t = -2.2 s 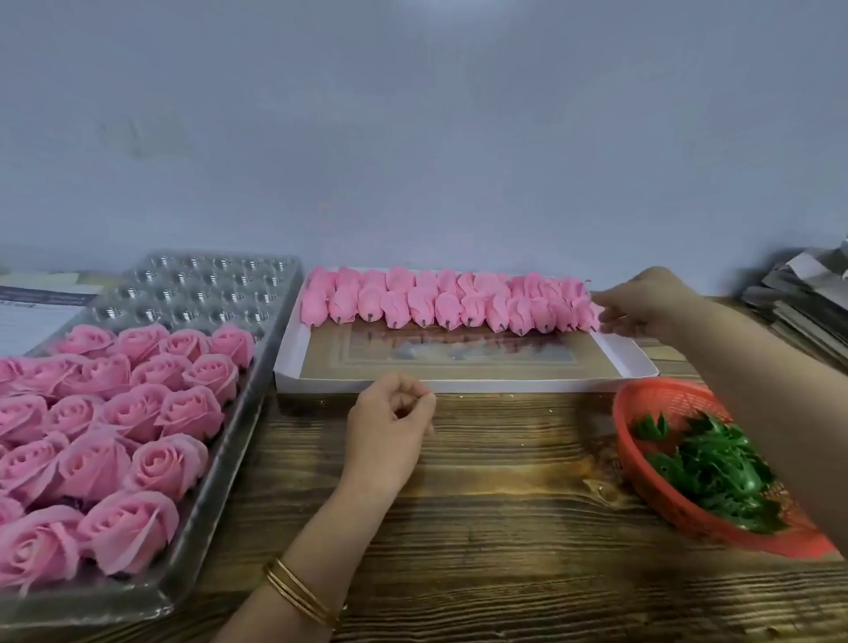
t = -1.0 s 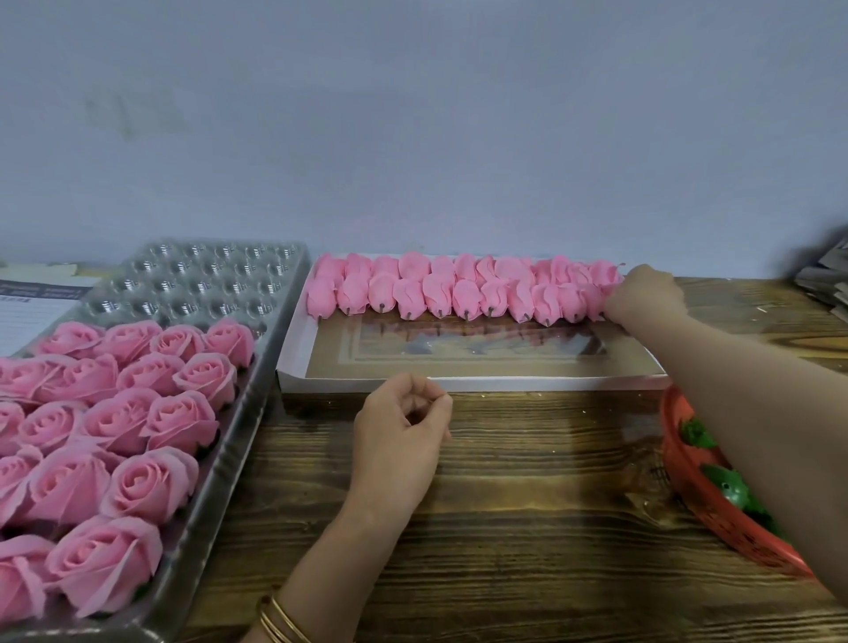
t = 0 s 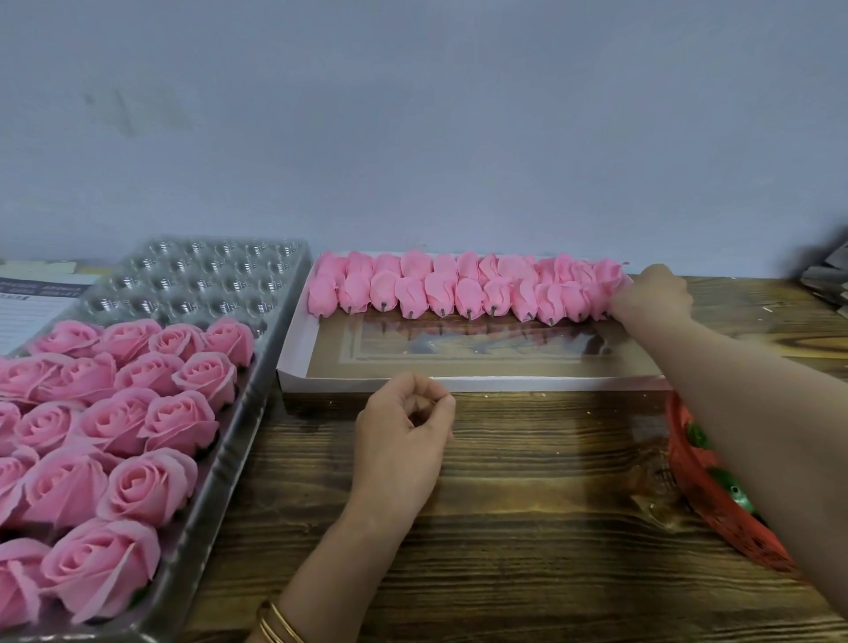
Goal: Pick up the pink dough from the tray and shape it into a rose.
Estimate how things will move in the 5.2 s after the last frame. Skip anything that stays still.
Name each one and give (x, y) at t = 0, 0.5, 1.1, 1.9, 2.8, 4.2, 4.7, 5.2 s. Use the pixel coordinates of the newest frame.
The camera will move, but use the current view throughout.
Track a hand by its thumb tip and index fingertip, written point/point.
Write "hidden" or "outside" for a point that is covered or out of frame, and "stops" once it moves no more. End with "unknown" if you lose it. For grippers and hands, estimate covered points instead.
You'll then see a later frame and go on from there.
pink rose bud: (603, 298) (619, 294) (638, 291) (493, 359) (467, 416) (465, 422) (452, 417) (490, 452)
left hand: (452, 400)/(456, 396) (452, 400)/(454, 398) (449, 400)/(453, 400) (522, 406)/(512, 387) (526, 426)/(530, 406) (526, 443)/(523, 423) (533, 431)/(514, 424) (530, 464)/(538, 435)
right hand: (620, 290)/(637, 293) (630, 278)/(643, 297) (646, 283)/(658, 297) (505, 378)/(516, 367) (494, 423)/(456, 404) (448, 483)/(454, 448) (459, 473)/(443, 446) (486, 433)/(474, 420)

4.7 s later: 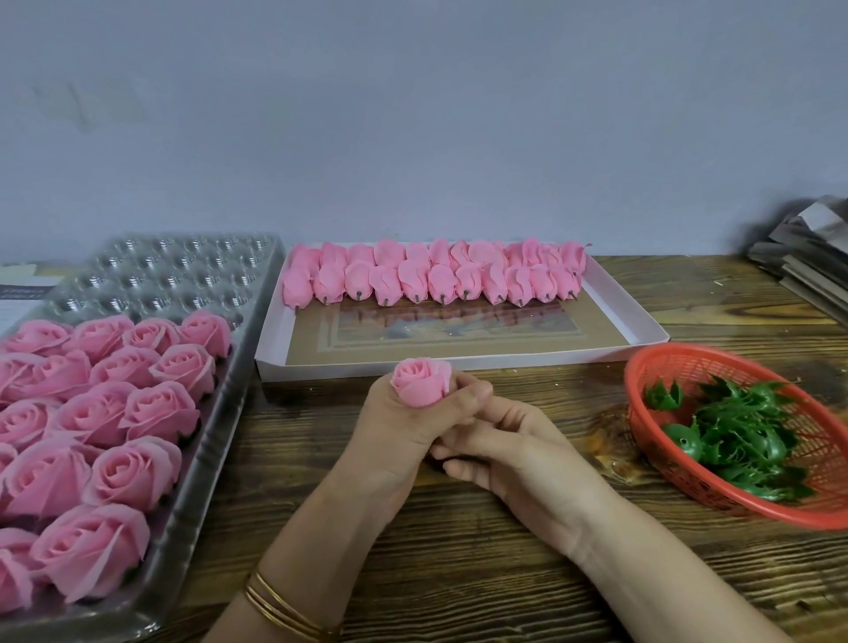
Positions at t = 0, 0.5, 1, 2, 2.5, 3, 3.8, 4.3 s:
pink rose bud: (421, 382) (456, 413) (457, 413) (428, 388) stops
left hand: (500, 397)/(484, 393) (501, 430)/(508, 404) (498, 426)/(493, 406) (502, 392)/(477, 397) (491, 388)/(495, 390) (493, 384)/(501, 387) (500, 393)/(499, 395) (486, 390)/(492, 392)
right hand: (435, 442)/(420, 419) (457, 402)/(448, 394) (464, 402)/(447, 396) (425, 454)/(437, 423) (423, 435)/(433, 431) (423, 441)/(430, 430) (420, 454)/(427, 447) (428, 444)/(432, 408)

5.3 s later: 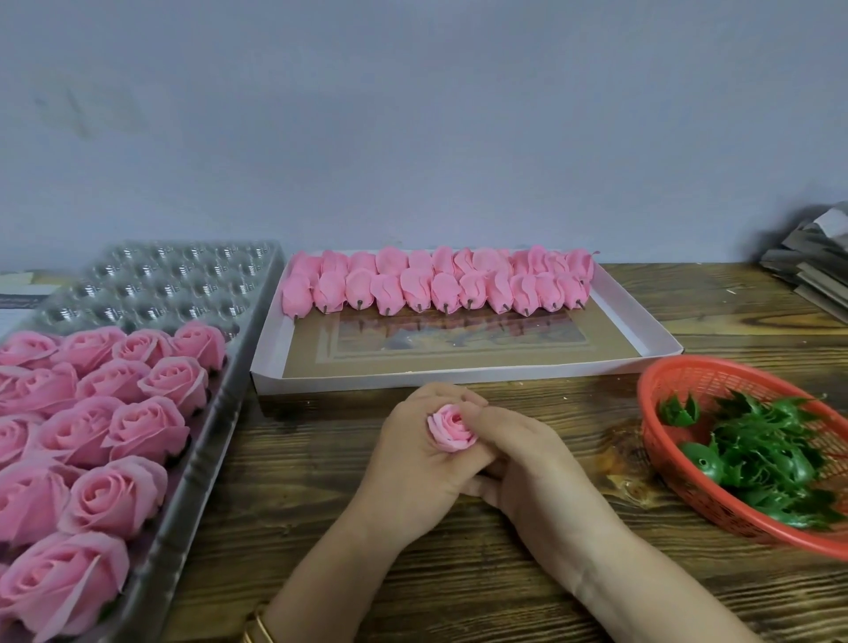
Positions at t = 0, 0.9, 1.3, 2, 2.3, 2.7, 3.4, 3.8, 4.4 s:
pink rose bud: (450, 427) (434, 410) (408, 393) (401, 394) (405, 393) (409, 393) (408, 396) (425, 412) (430, 419)
left hand: (507, 439)/(505, 424) (493, 406)/(483, 412) (458, 378)/(456, 396) (452, 379)/(458, 390) (457, 393)/(465, 398) (457, 385)/(456, 402) (444, 386)/(435, 418) (463, 411)/(465, 414) (470, 408)/(474, 419)
right hand: (458, 407)/(424, 415) (461, 383)/(412, 391) (441, 452)/(399, 428) (406, 448)/(397, 411) (421, 448)/(400, 424) (405, 460)/(413, 430) (450, 387)/(435, 387) (433, 404)/(414, 396) (431, 417)/(418, 403)

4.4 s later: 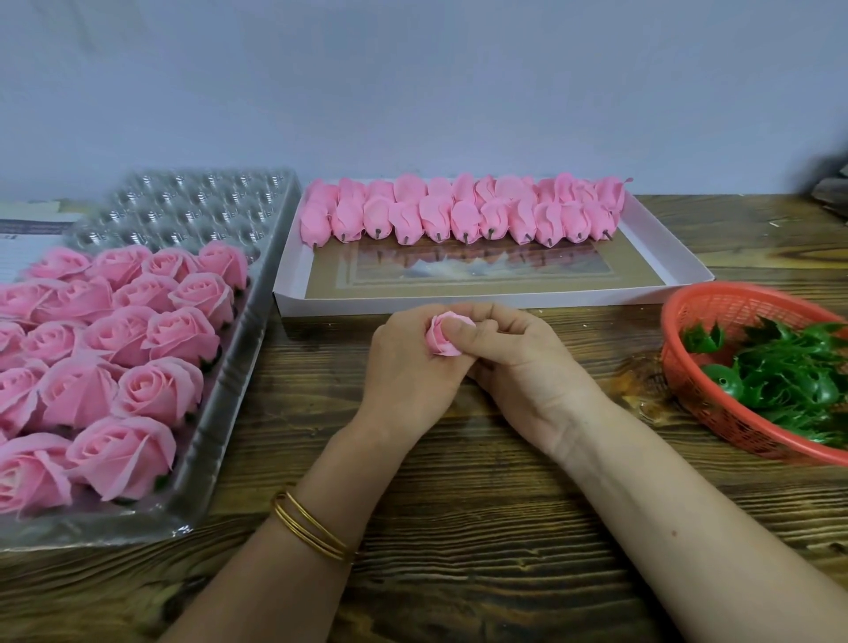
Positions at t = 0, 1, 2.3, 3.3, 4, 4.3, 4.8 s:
pink rose bud: (448, 334) (415, 305) (421, 305) (424, 309) (441, 321) (446, 331) (446, 333)
left hand: (488, 326)/(491, 335) (476, 288)/(471, 304) (476, 296)/(480, 312) (481, 313)/(474, 330) (486, 334)/(477, 334) (491, 341)/(471, 348) (487, 341)/(467, 350)
right hand: (449, 327)/(436, 319) (420, 358)/(426, 338) (418, 367)/(426, 342) (430, 367)/(425, 359) (461, 306)/(424, 311) (446, 314)/(423, 320) (446, 322)/(426, 333)

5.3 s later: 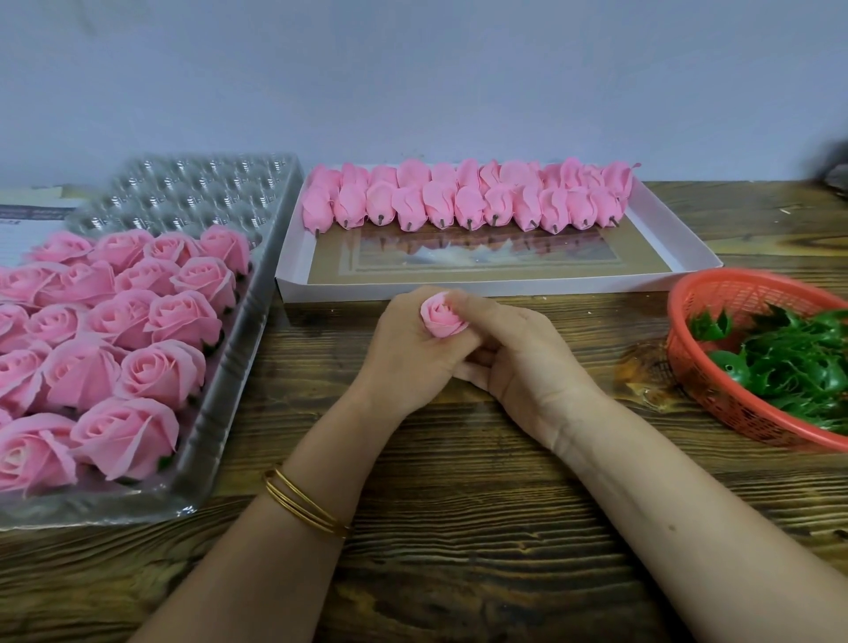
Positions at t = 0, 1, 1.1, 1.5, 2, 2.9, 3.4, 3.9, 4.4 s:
pink rose bud: (443, 314) (414, 289) (412, 289) (419, 289) (422, 291) (426, 291) stops
left hand: (486, 319)/(479, 331) (469, 268)/(482, 310) (469, 270)/(476, 311) (472, 274)/(469, 310) (479, 280)/(490, 300) (478, 287)/(486, 304) (485, 289)/(495, 303) (488, 292)/(492, 300) (477, 293)/(482, 309)
right hand: (452, 293)/(427, 311) (420, 340)/(417, 332) (418, 351)/(421, 326) (425, 335)/(424, 340) (424, 342)/(425, 329) (423, 357)/(424, 329) (431, 355)/(421, 339) (434, 361)/(430, 341) (463, 335)/(433, 328)

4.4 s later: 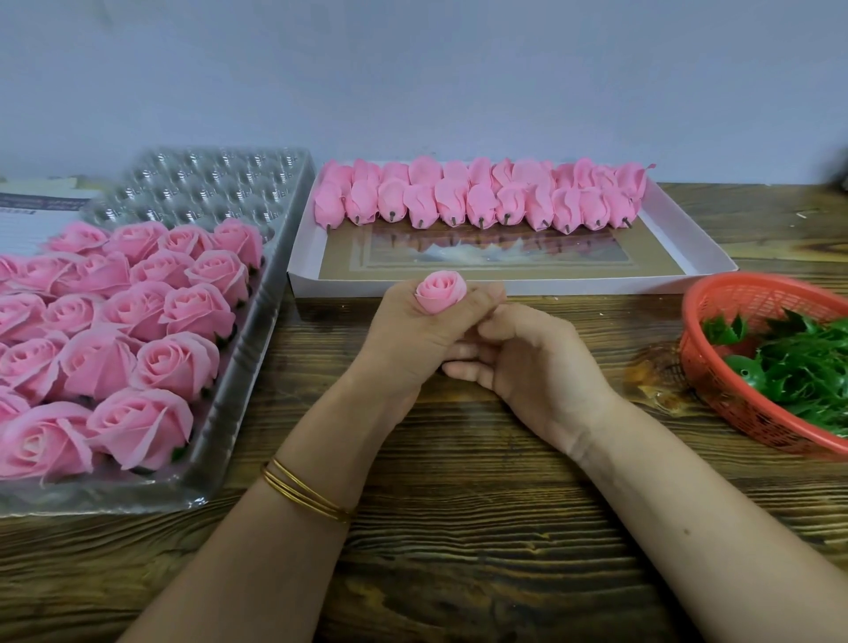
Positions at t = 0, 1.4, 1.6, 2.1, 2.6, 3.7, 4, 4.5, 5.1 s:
pink rose bud: (441, 292) (439, 292) (442, 292) (433, 289) (433, 290) (440, 296) (456, 309) stops
left hand: (491, 292)/(494, 308) (492, 283)/(485, 305) (495, 287)/(493, 298) (492, 278)/(493, 295) (494, 280)/(504, 300) (491, 298)/(499, 314) (503, 315)/(492, 324) (495, 323)/(498, 324) (498, 318)/(509, 333)
right hand: (476, 333)/(445, 326) (440, 357)/(441, 313) (435, 350)/(444, 314) (431, 352)/(435, 324) (434, 348)/(435, 336) (474, 351)/(432, 318) (469, 295)/(440, 296) (458, 302)/(440, 319) (455, 295)/(442, 314)

